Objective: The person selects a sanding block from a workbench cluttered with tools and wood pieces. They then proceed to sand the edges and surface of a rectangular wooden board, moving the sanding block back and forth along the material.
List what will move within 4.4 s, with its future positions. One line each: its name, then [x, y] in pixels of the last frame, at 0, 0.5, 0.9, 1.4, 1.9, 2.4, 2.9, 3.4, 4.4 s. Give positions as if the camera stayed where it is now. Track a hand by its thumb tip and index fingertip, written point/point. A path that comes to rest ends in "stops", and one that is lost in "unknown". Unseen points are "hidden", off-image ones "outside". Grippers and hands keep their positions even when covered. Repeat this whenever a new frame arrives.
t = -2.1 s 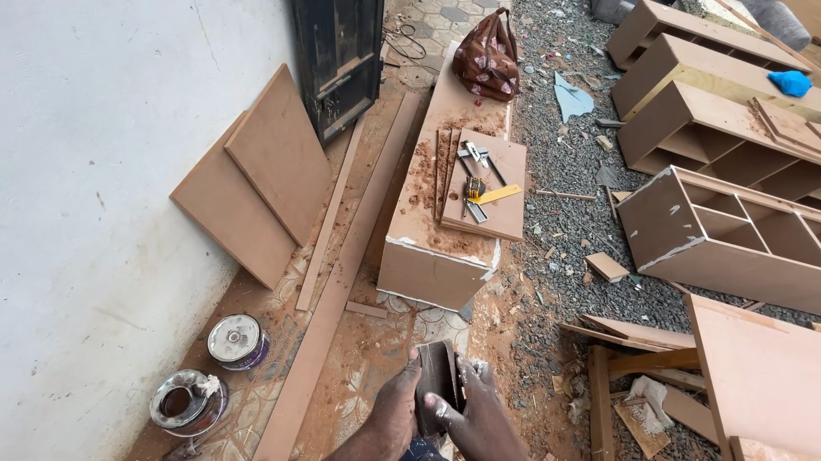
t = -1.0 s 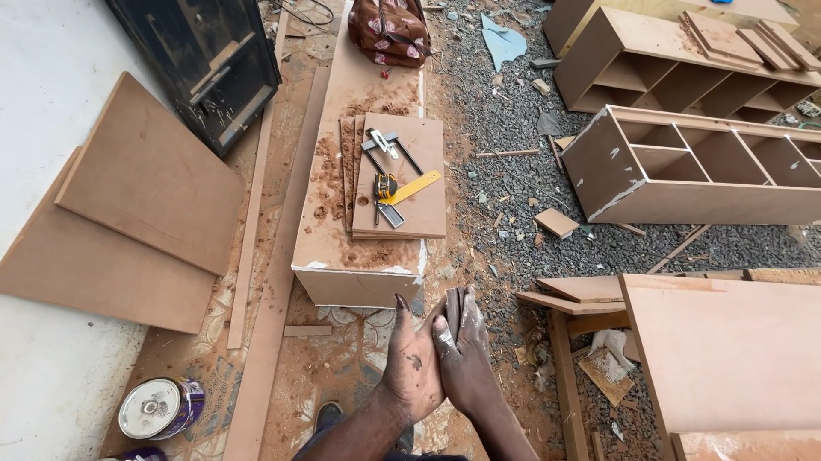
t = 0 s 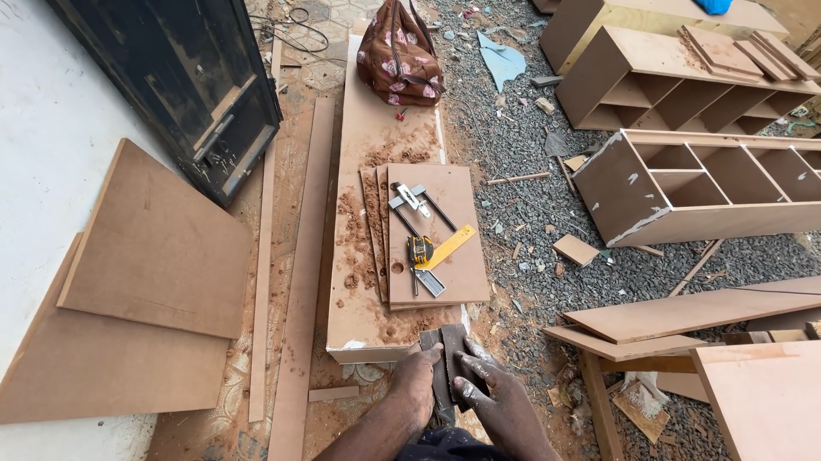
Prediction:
dark folded sandpaper block: [445, 362] [464, 319] [435, 286] [410, 336] [397, 333] [403, 331] [402, 330] [407, 312] [420, 322]
left hand: [439, 350]/[428, 340] [451, 304]/[465, 306] [425, 278]/[406, 287] [363, 313]/[393, 318] [383, 302]/[397, 309] [390, 300]/[400, 307] [390, 304]/[396, 311] [393, 290]/[400, 305] [406, 291]/[389, 306]
right hand: [457, 382]/[458, 353] [466, 339]/[470, 308] [515, 280]/[506, 268] [462, 295]/[456, 292] [410, 315]/[388, 287] [425, 315]/[407, 303] [442, 286]/[450, 277] [454, 283]/[465, 273] [441, 303]/[455, 286]

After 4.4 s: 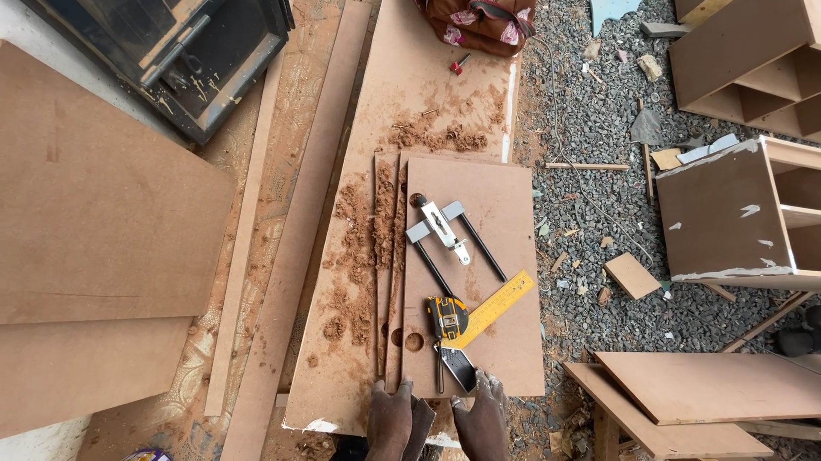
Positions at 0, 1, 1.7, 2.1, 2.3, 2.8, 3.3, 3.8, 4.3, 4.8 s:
dark folded sandpaper block: [419, 428] outside outside outside outside [303, 439] [145, 152] outside outside outside
left hand: [408, 376]/[380, 380] outside outside/[397, 407] [282, 421]/[279, 366] [263, 418]/[284, 340] [249, 354]/[250, 323] [133, 140]/[162, 101] outside outside outside
right hand: [455, 400]/[480, 370] outside/[419, 459] outside [329, 448]/[336, 431] [310, 453]/[321, 436] [301, 409]/[311, 394] [133, 119]/[190, 116] outside outside outside

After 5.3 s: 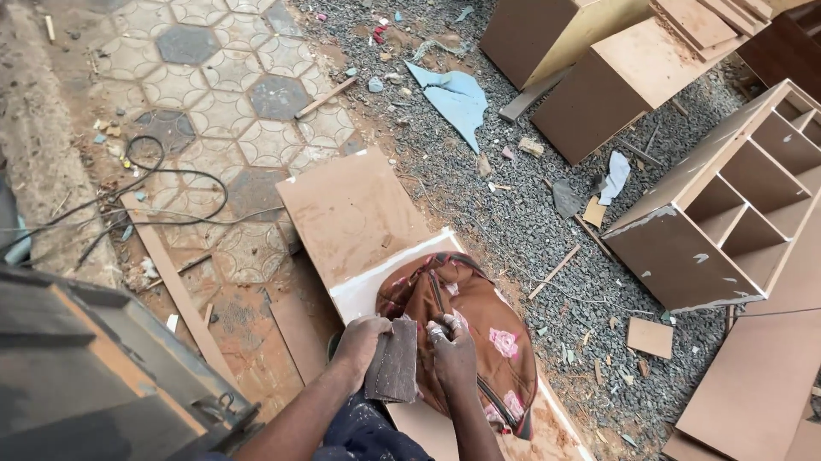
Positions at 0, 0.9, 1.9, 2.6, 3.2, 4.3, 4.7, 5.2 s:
dark folded sandpaper block: [394, 361] [394, 200] [358, 235] [308, 158] [301, 176] [307, 32] outside [464, 12]
brown floral bag: [468, 339] [469, 330] [434, 264] [375, 169] [350, 221] stops
left hand: [389, 326]/[388, 329] [443, 193]/[433, 209] [387, 214]/[406, 217] [342, 136]/[334, 147] [315, 138]/[308, 169] [318, 13]/[319, 19] outside/[416, 4] outside/[507, 32]
right hand: [431, 322]/[434, 313] [439, 242]/[480, 227] [396, 188]/[390, 190] [351, 139]/[354, 132] [387, 212]/[410, 225] [318, 33]/[336, 54] outside/[404, 20] outside/[470, 27]

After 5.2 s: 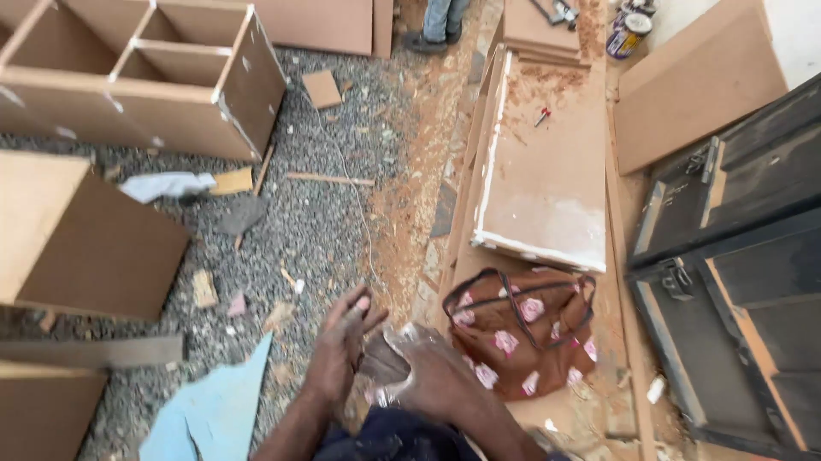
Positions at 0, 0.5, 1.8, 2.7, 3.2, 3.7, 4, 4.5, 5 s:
dark folded sandpaper block: [385, 359] [382, 227] [529, 84] [532, 96] [551, 42] [545, 21] [533, 14] [524, 15] outside
red-tipped drill bit: [543, 117] [543, 117] [549, 117] [544, 123] [586, 69] [592, 51] stops
left hand: [368, 297]/[370, 278] [395, 189]/[403, 181] [537, 75]/[539, 83] [538, 87]/[537, 83] [558, 35]/[556, 36] [552, 15]/[551, 19] [543, 6]/[538, 7] [532, 7]/[530, 10] outside
right hand: [373, 389]/[386, 338] [368, 266]/[386, 238] [539, 115]/[544, 126] [540, 122]/[538, 125] [583, 70]/[583, 74] [590, 55]/[597, 60] [547, 38]/[556, 50] [532, 17]/[535, 24] [546, 15]/[555, 31]

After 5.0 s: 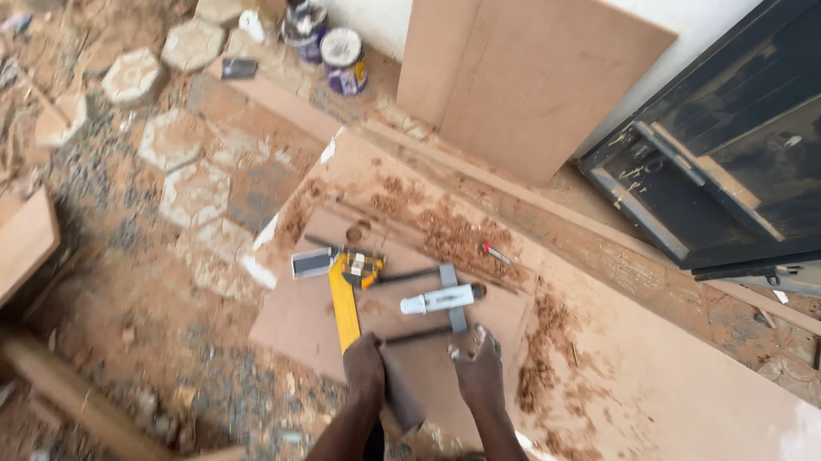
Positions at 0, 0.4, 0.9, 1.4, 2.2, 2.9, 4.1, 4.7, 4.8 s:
dark folded sandpaper block: [400, 391] [356, 306] [352, 252] [325, 269] [346, 318] [448, 406] [471, 359] [513, 307] [515, 308]
metal hinge jig with black rods: [441, 300] [442, 296] [431, 243] [429, 217] stops
yellow and black tape measure: [361, 266] [359, 254] [379, 215] [372, 211] stops
yellow try square: [344, 305] [344, 305] [344, 305] [344, 305] [347, 251] [382, 221] stops
rectangular wooden board with hinge holes: [391, 330] [391, 330] [391, 330] [391, 330] [391, 330] [381, 313] [413, 303] [430, 257] [431, 264]
thin dark pen: [323, 243] [323, 243] [351, 191] [340, 194] [340, 194] [340, 194] [340, 194] hidden hidden
left hand: [373, 327]/[375, 342] [357, 242]/[358, 261] [374, 201]/[364, 222] [333, 218]/[323, 241] [364, 259]/[355, 263] [471, 359]/[469, 309] [562, 381]/[537, 354] [586, 306]/[577, 304] [591, 305]/[581, 302]
right hand: [452, 339]/[474, 321] [451, 311]/[461, 316] [424, 258]/[436, 268] [393, 267]/[413, 262] [402, 289]/[420, 276] [471, 378]/[493, 398] [595, 340]/[584, 345] [612, 347]/[599, 336] [623, 347]/[602, 337]

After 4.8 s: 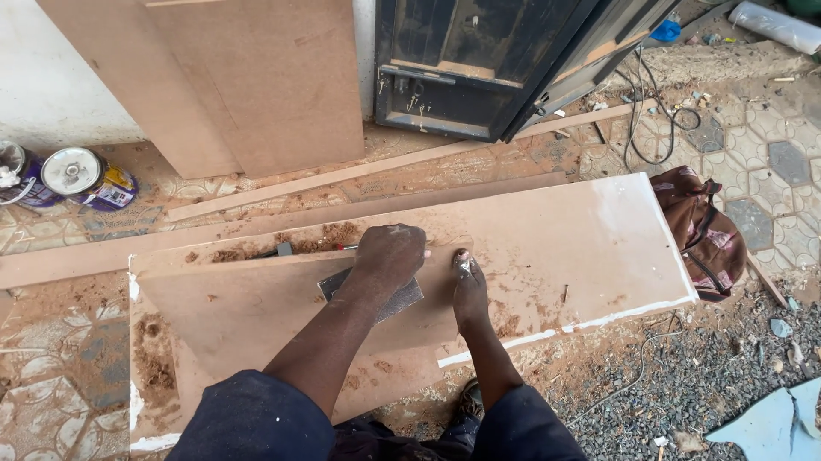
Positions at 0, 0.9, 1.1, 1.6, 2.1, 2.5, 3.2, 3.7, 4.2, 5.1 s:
dark folded sandpaper block: [372, 293] [524, 324] [609, 353] [619, 392] [602, 383] [616, 395] [561, 340] [601, 311] [660, 337] [632, 346]
rectangular wooden board with hinge holes: [298, 307] [447, 301] [555, 305] [657, 322] [607, 318] [626, 314] [615, 312] [616, 315] [611, 314] [619, 304]
left hand: [416, 249]/[410, 251] [569, 301]/[567, 306] [661, 341]/[655, 346] [669, 372]/[666, 358] [618, 331]/[606, 335] [605, 331]/[600, 344] [520, 312]/[522, 307] [592, 311]/[593, 300] [604, 325]/[611, 301] [643, 315]/[655, 289]
right hand: [465, 252]/[453, 253] [601, 333]/[582, 341] [693, 383]/[659, 371] [753, 409]/[725, 394] [634, 410]/[593, 406] [647, 379]/[620, 372] [565, 340]/[563, 335] [616, 310]/[612, 306] [666, 332]/[657, 329] [647, 348]/[639, 346]

